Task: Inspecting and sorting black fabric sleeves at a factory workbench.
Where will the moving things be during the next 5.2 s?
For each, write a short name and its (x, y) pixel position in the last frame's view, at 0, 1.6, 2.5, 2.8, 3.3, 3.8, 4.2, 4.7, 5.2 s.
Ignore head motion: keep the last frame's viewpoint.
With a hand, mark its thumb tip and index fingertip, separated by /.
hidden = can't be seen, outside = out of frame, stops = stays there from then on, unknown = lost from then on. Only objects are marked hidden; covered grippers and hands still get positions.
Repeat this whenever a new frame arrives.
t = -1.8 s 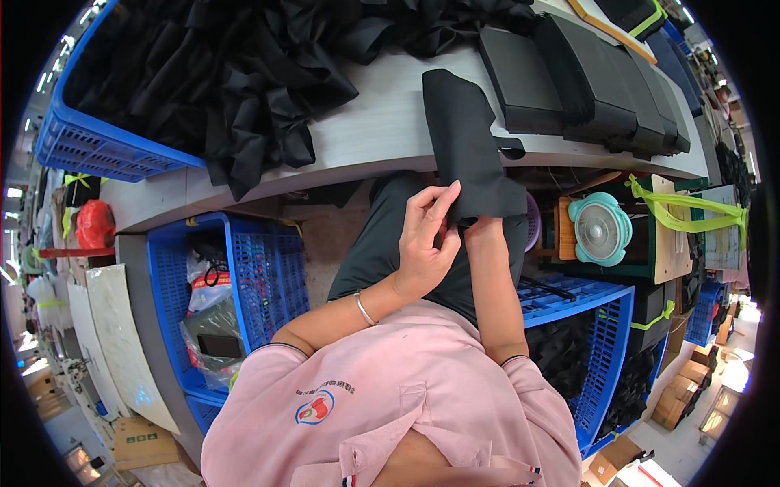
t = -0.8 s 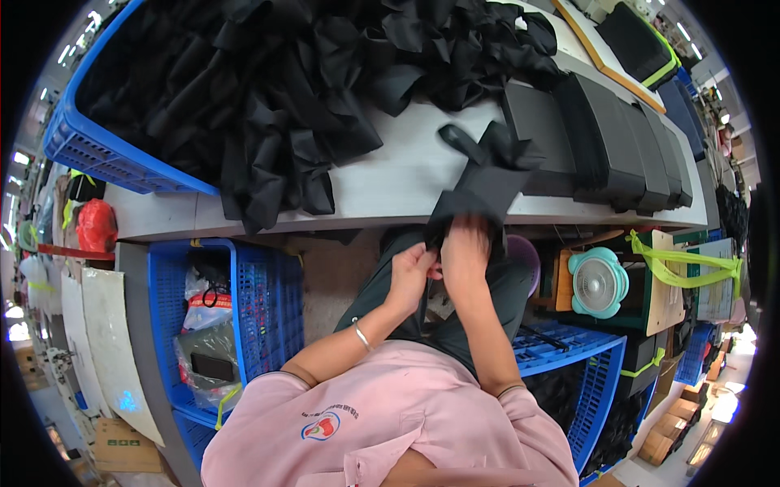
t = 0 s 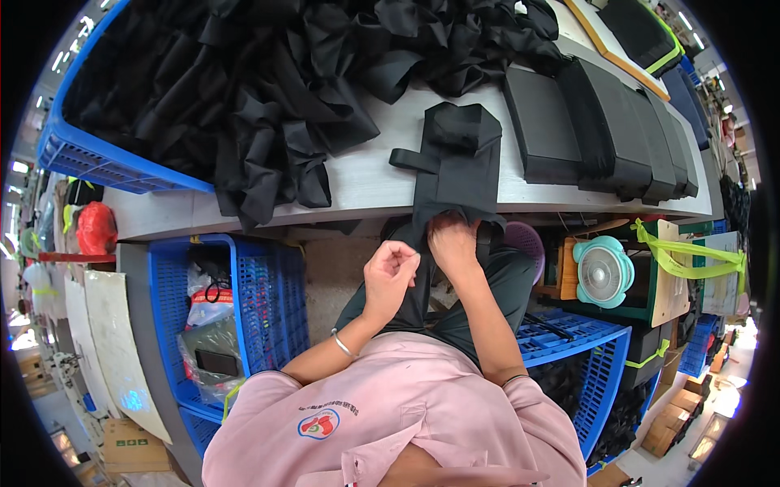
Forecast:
black fabric sleeve: (458, 170) (575, 373) hidden hidden hidden hidden hidden hidden hidden
black fabric sleeve: hidden hidden (462, 67) (462, 67) (429, 152) (416, 188) (454, 188) (491, 295) (487, 318)
small stack of black panels: (542, 125) (542, 125) (542, 125) (542, 125) (525, 144) (537, 129) (528, 126) stops
left hand: (412, 251)/(410, 249) (472, 341)/(476, 325) (441, 298)/(448, 291) (435, 264)/(446, 253) (403, 187)/(402, 176) (368, 200)/(364, 188) (478, 268)/(493, 253) (498, 378)/(509, 367) (469, 263)/(465, 261)
right hand: (430, 227)/(432, 223) (591, 384)/(592, 380) (453, 108)/(456, 93) (473, 158)/(474, 141) (492, 207)/(493, 184) (509, 121)/(519, 103) (448, 268)/(452, 254) (492, 227)/(487, 204) (475, 315)/(486, 281)

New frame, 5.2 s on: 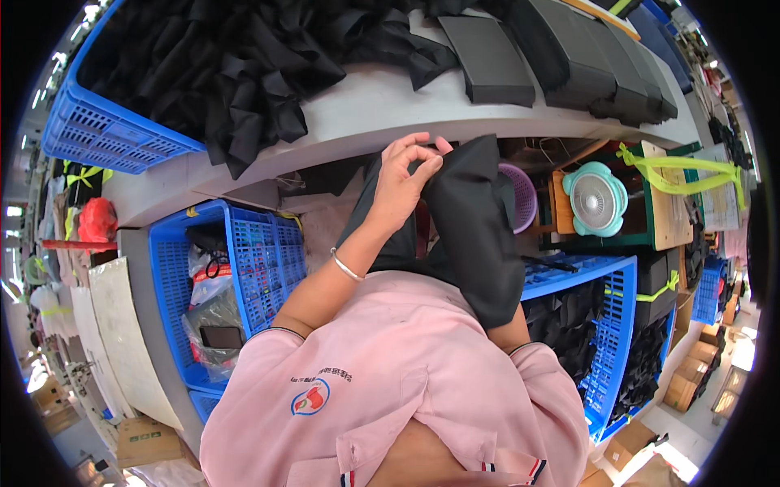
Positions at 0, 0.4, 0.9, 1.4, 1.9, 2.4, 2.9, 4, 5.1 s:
black fabric sleeve: (475, 229) (519, 214) (459, 195) (422, 198) (439, 220) (434, 219) (361, 171) (393, 152) (398, 150)
left hand: (442, 165)/(439, 166) (503, 308)/(510, 259) (429, 165)/(443, 168) (403, 152)/(406, 159) (433, 163)/(436, 161) (420, 201)/(437, 198) (394, 90)/(397, 80) (384, 181)/(394, 163) (387, 186)/(398, 173)
right hand: (450, 196)/(452, 158) (494, 224)/(497, 205) (443, 184)/(442, 171) (462, 245)/(491, 213) (463, 204)/(450, 188) (406, 167)/(406, 168) (432, 111)/(434, 96) (420, 71)/(409, 80) (434, 124)/(432, 118)

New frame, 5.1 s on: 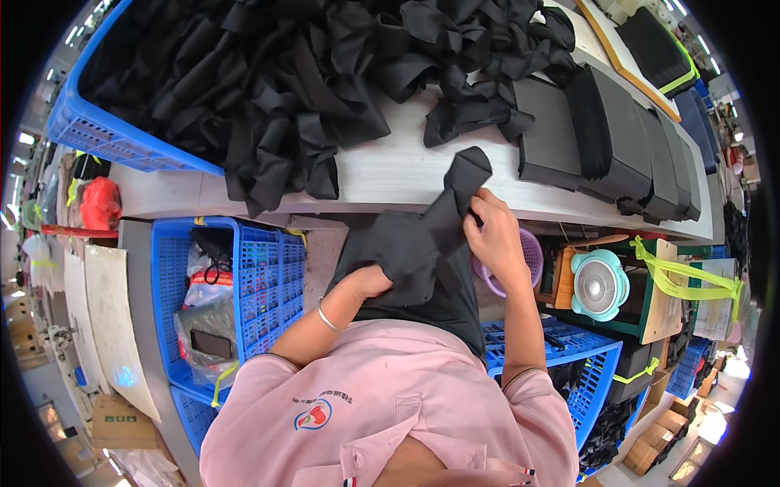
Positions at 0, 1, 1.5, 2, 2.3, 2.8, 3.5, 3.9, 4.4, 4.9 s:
black fabric sleeve: (429, 231) (431, 160) (454, 182) (471, 163) (456, 131) (455, 159) (460, 180) stops
flat black insert panel: hidden hidden hidden hidden hidden (546, 123) (554, 110) (557, 137) (525, 241) (488, 304)
left hand: (408, 261)/(421, 245) (403, 186)/(394, 172) (423, 169)/(446, 166) (440, 171)/(462, 147) (427, 161)/(434, 136) (480, 161)/(486, 127) (558, 398)/(581, 394) (421, 387)/(446, 385) (501, 253)/(526, 268) (490, 265)/(507, 271)
right hand: (471, 213)/(471, 204) (515, 169)/(521, 157) (490, 212)/(471, 199) (527, 214)/(485, 174) (458, 193)/(452, 164) (483, 184)/(478, 172) (551, 128)/(551, 130) (563, 180)/(564, 180) (509, 294)/(516, 285) (499, 327)/(509, 316)

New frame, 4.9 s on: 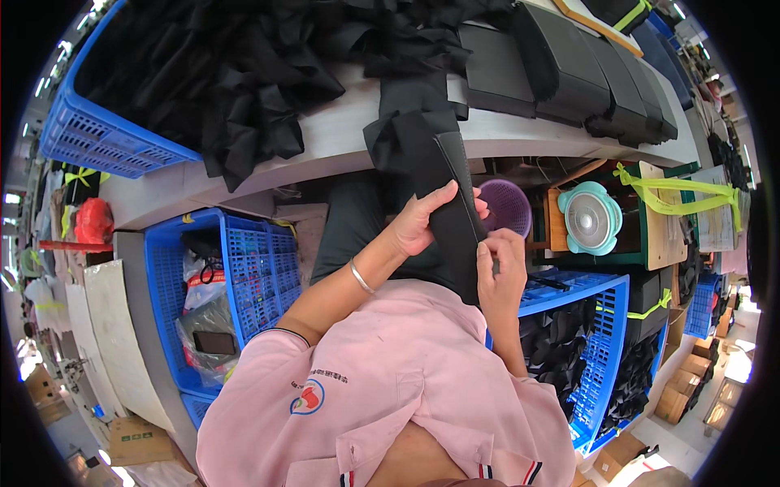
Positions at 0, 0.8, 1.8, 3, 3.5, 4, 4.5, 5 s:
black fabric sleeve: (412, 119) (407, 100) (448, 112) (461, 125) (453, 125) (445, 127) (417, 137) (429, 118)
flat black insert panel: (457, 213) (452, 202) (443, 206) hidden hidden hidden hidden hidden
left hand: (453, 181)/(476, 190) (381, 150)/(385, 131) (412, 208)/(406, 158) (437, 198)/(445, 161) (431, 200)/(443, 161) (421, 205)/(421, 157) (370, 190)/(379, 184) (410, 195)/(419, 198)
right hand: (481, 247)/(489, 234) (467, 219)/(470, 198) (466, 158)/(463, 149) (473, 152)/(464, 142) (471, 150)/(458, 142) (459, 152)/(444, 142) (411, 178)/(407, 164) (406, 173)/(410, 160)

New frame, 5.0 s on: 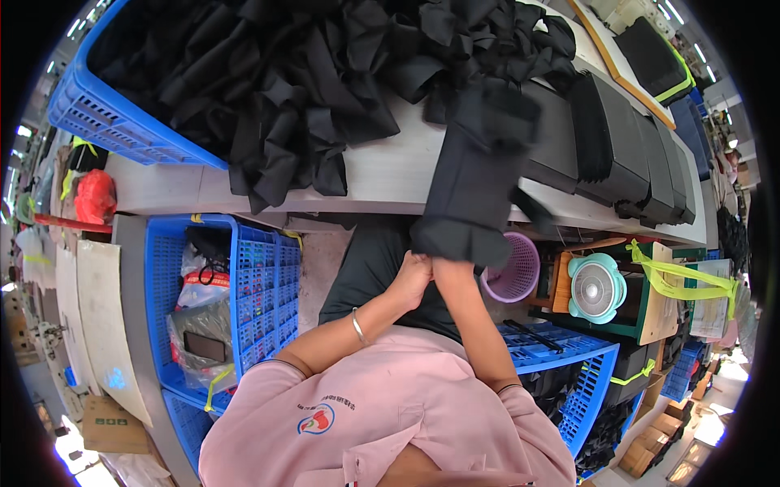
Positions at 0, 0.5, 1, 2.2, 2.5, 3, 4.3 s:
black fabric sleeve: (478, 177) (468, 189) (443, 217) (448, 270) (450, 266) (451, 272) (447, 272)
left hand: (442, 252)/(450, 257) (432, 245)/(421, 228) (411, 230)/(414, 217) (431, 251)/(435, 253) (437, 248)/(441, 250) (442, 257)/(445, 261) (398, 295)/(395, 298)
right hand: (443, 229)/(449, 216) (425, 226)/(437, 204) (425, 258)/(429, 238) (476, 252)/(481, 242) (505, 212)/(510, 200) (486, 222)/(497, 216) (505, 229)/(505, 232)

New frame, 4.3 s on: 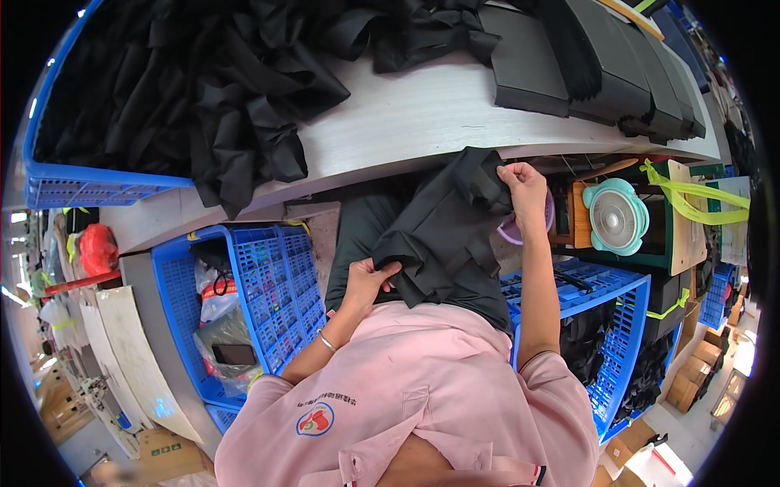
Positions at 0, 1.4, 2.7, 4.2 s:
black fabric sleeve: (445, 229) (571, 275) hidden hidden
black fabric sleeve: (433, 40) hidden (425, 45) (482, 210)
left hand: (399, 265)/(397, 268) (391, 256)/(388, 255) (410, 237)/(410, 230) (495, 278)/(499, 249)
right hand: (499, 170)/(501, 173) (570, 335)/(573, 328) (477, 63)/(481, 51) (483, 130)/(467, 118)

